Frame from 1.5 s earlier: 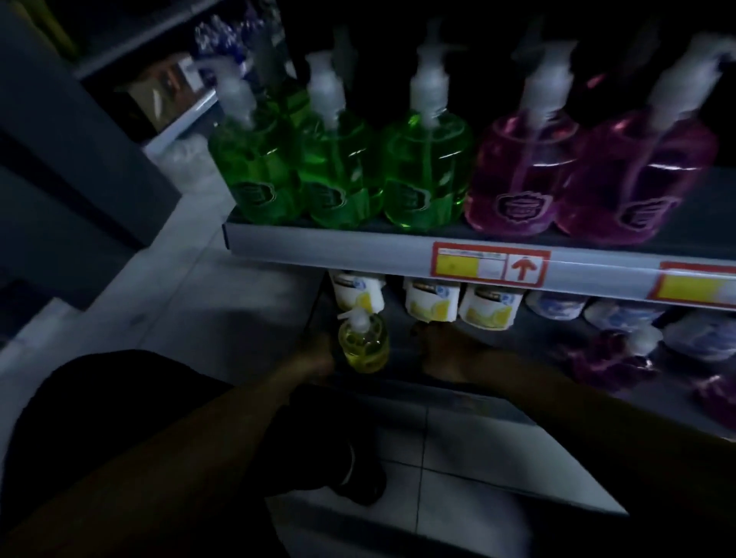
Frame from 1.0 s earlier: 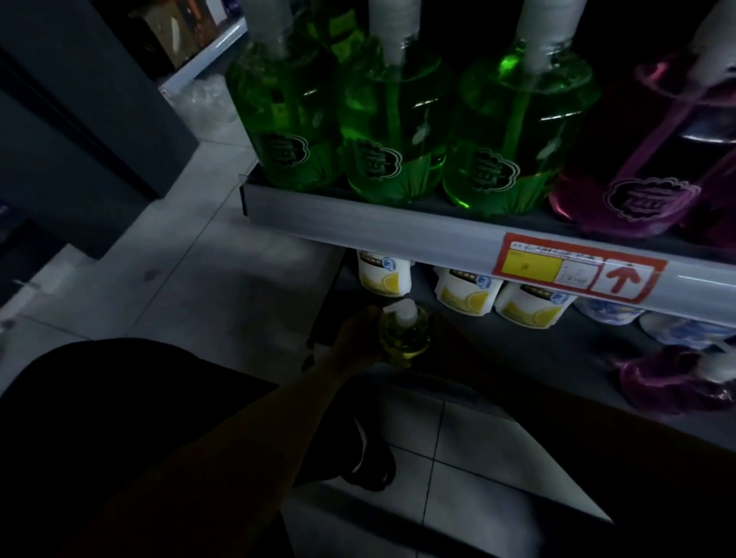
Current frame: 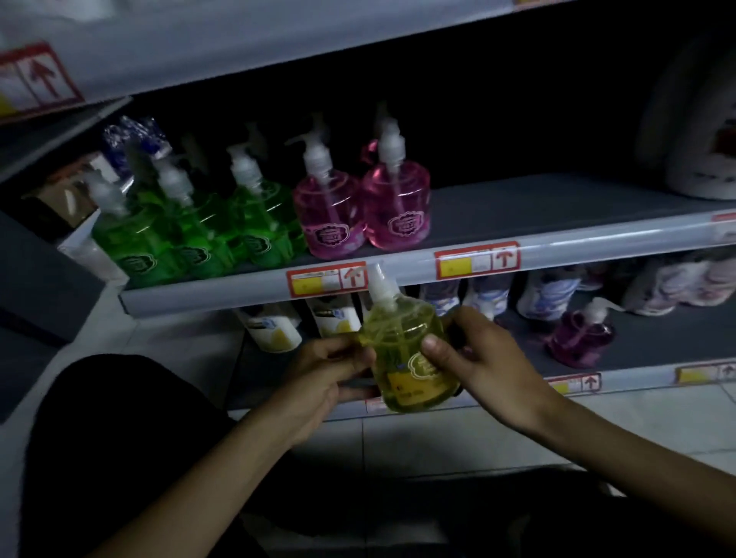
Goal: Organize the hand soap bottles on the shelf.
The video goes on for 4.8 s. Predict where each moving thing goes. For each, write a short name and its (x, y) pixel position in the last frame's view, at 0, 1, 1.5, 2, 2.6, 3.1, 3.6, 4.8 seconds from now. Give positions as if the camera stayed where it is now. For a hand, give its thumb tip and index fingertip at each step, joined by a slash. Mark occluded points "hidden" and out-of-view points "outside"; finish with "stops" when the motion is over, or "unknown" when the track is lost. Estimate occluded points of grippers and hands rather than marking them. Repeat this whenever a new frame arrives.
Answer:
yellow hand soap pump bottle: (407, 351) outside outside outside hidden hidden hidden hidden
pink hand soap pump bottle: (479, 338) (479, 338) (479, 338) (479, 338) (479, 338) (426, 360) (439, 315) (474, 169)
left hand: (371, 356)/(383, 348) outside outside outside (417, 372)/(419, 370) (405, 389)/(411, 360) (451, 363)/(461, 321) (420, 193)/(417, 148)
right hand: (419, 335)/(441, 343) outside outside outside (495, 346)/(506, 334) (440, 350)/(432, 339) (448, 261)/(427, 244) (458, 179)/(476, 160)

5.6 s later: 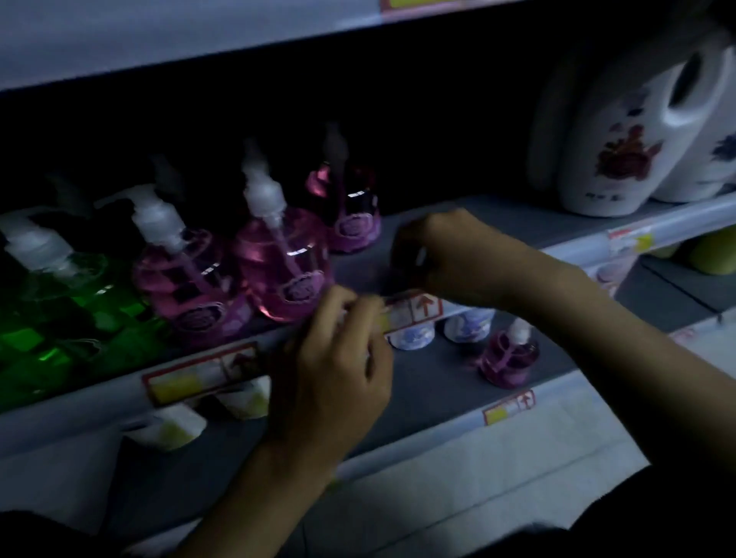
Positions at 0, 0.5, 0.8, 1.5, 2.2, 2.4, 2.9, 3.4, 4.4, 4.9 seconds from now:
pink hand soap pump bottle: (508, 358) (508, 358) (515, 357) (456, 400) (408, 204) (392, 228) (377, 235) stops
left hand: (368, 319)/(376, 310) (486, 388)/(491, 379) (502, 376)/(490, 344) (474, 443)/(434, 393) (382, 248)/(355, 164) (362, 256)/(354, 179) (296, 265)/(293, 197) (270, 265)/(273, 212) (216, 297)/(196, 222) (55, 325)/(69, 256)
right hand: (402, 270)/(394, 257) (577, 381)/(579, 369) (535, 383)/(535, 350) (485, 415)/(475, 376) (439, 246)/(420, 170) (414, 247)/(402, 198) (385, 269)/(369, 184) (414, 180)/(393, 171) (312, 295)/(253, 214) (256, 284)/(216, 208)

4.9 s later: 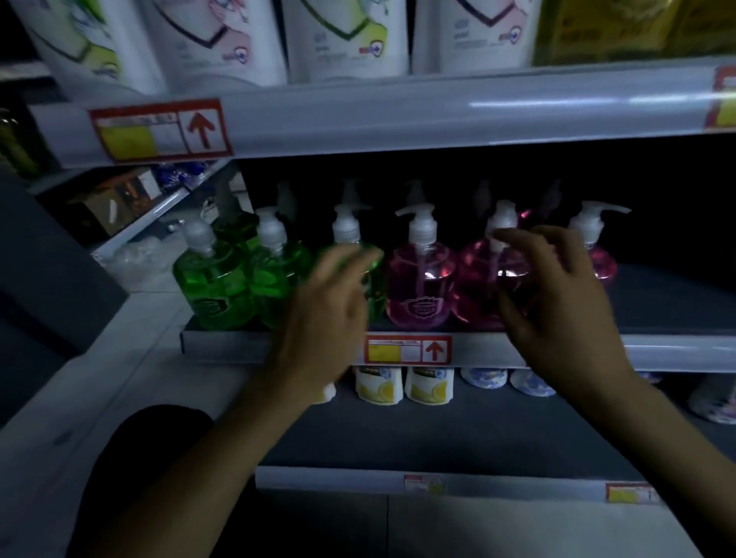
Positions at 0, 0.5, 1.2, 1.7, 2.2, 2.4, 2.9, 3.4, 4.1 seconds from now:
left hand: (357, 283)/(381, 241) (300, 287)/(298, 229) (133, 244)/(147, 211) (233, 275)/(213, 251) (159, 234)/(134, 210) outside (46, 19)/outside (185, 64)/outside (233, 73)/outside
right hand: (496, 292)/(493, 232) (336, 290)/(325, 227) (336, 290)/(307, 237) (277, 298)/(247, 245) (262, 308)/(225, 251) (131, 126)/(83, 17) outside outside outside

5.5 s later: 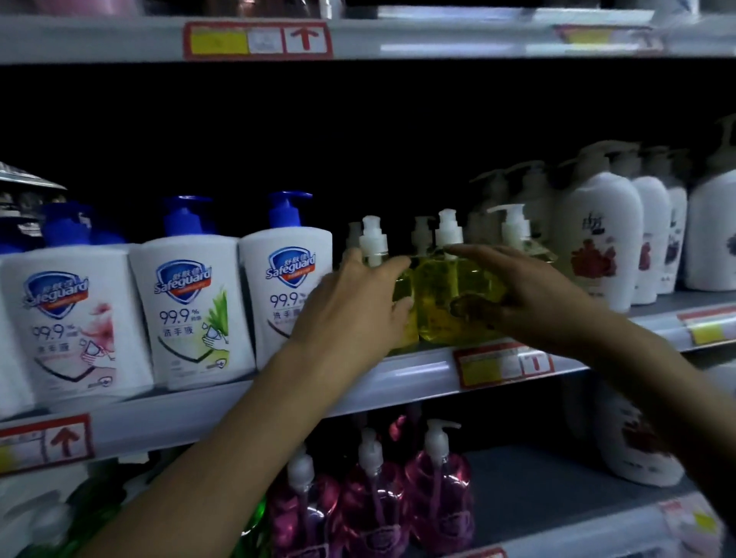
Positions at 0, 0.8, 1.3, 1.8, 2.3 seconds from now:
yellow hand soap pump bottle: (526, 265) (517, 286) stops
left hand: (414, 288)/(410, 240) (410, 298)/(404, 250) (409, 314)/(411, 267) (399, 469)/(393, 429) (358, 502)/(368, 475)
right hand: (458, 308)/(444, 244) (505, 283)/(497, 241) (529, 300)/(523, 256) (449, 485)/(446, 441) (469, 473)/(455, 454)

